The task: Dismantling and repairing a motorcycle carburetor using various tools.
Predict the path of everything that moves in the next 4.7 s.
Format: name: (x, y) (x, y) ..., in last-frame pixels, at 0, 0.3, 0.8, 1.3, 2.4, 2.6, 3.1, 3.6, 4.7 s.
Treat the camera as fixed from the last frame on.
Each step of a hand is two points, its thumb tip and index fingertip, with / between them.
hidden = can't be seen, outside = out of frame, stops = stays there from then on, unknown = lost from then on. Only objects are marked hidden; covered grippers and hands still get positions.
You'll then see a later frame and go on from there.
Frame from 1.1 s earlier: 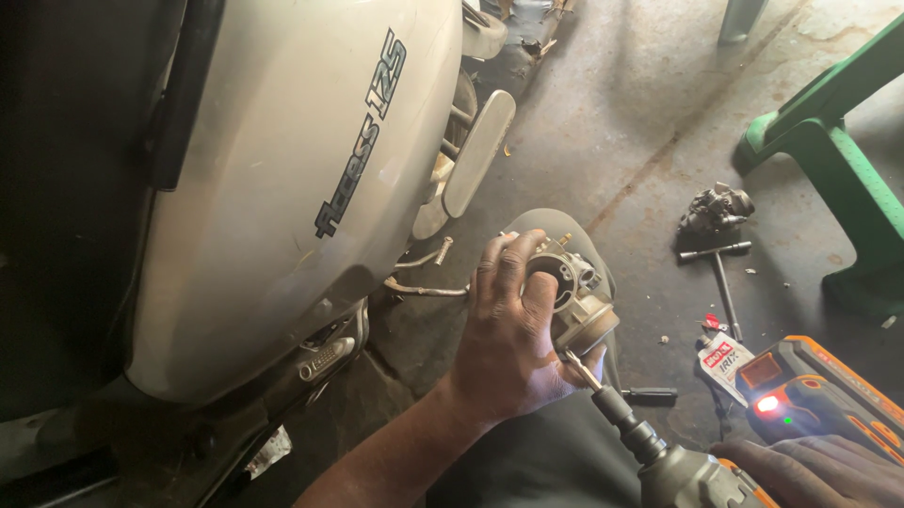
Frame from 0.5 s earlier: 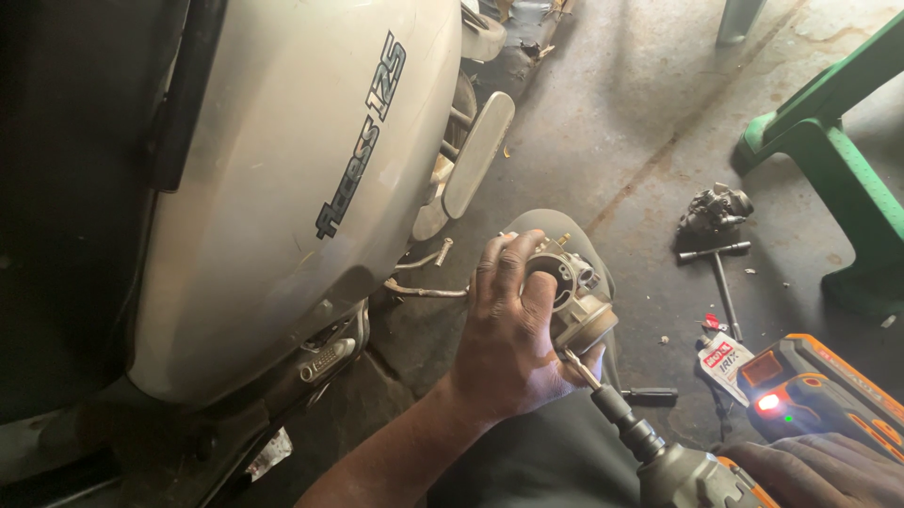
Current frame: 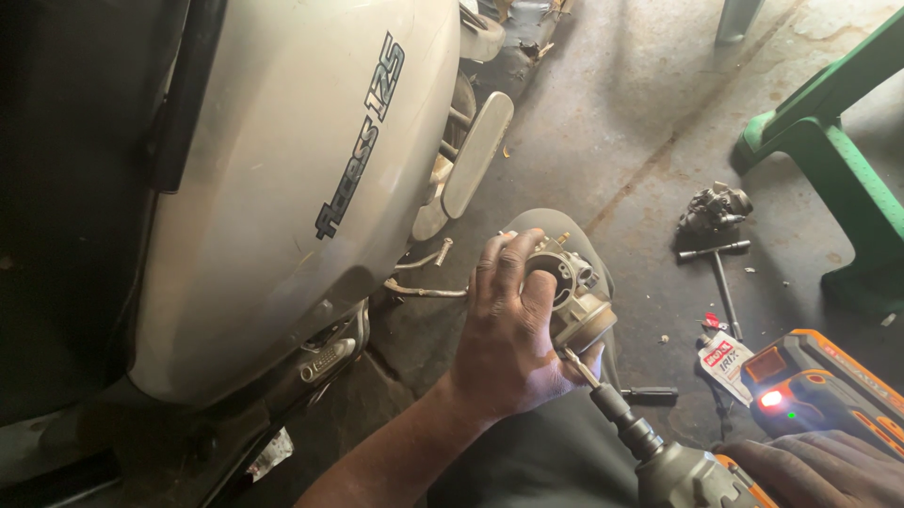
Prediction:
metal carburetor: (568, 292) (570, 295) (566, 287) (517, 223) (687, 190) (688, 180) (689, 195) (702, 214) (885, 330)
orange and grey cordless impact driver: (756, 452) (757, 452) (744, 441) (690, 363) (636, 354) (635, 358) (590, 371) hidden hidden
left hand: (607, 343)/(553, 282) (604, 347)/(552, 283) (596, 336)/(550, 268) (545, 246)/(510, 183) (674, 156)/(698, 172) (666, 147)/(703, 158) (668, 151)/(701, 164) (681, 173)/(705, 190) (817, 371)/(786, 303)
right hand: (752, 492)/(728, 438) (756, 493)/(726, 441) (741, 464)/(713, 421) (738, 355)/(746, 326) (620, 351)/(631, 348) (611, 364)/(616, 345) (616, 375)/(610, 368) (680, 324)/(689, 303) outside

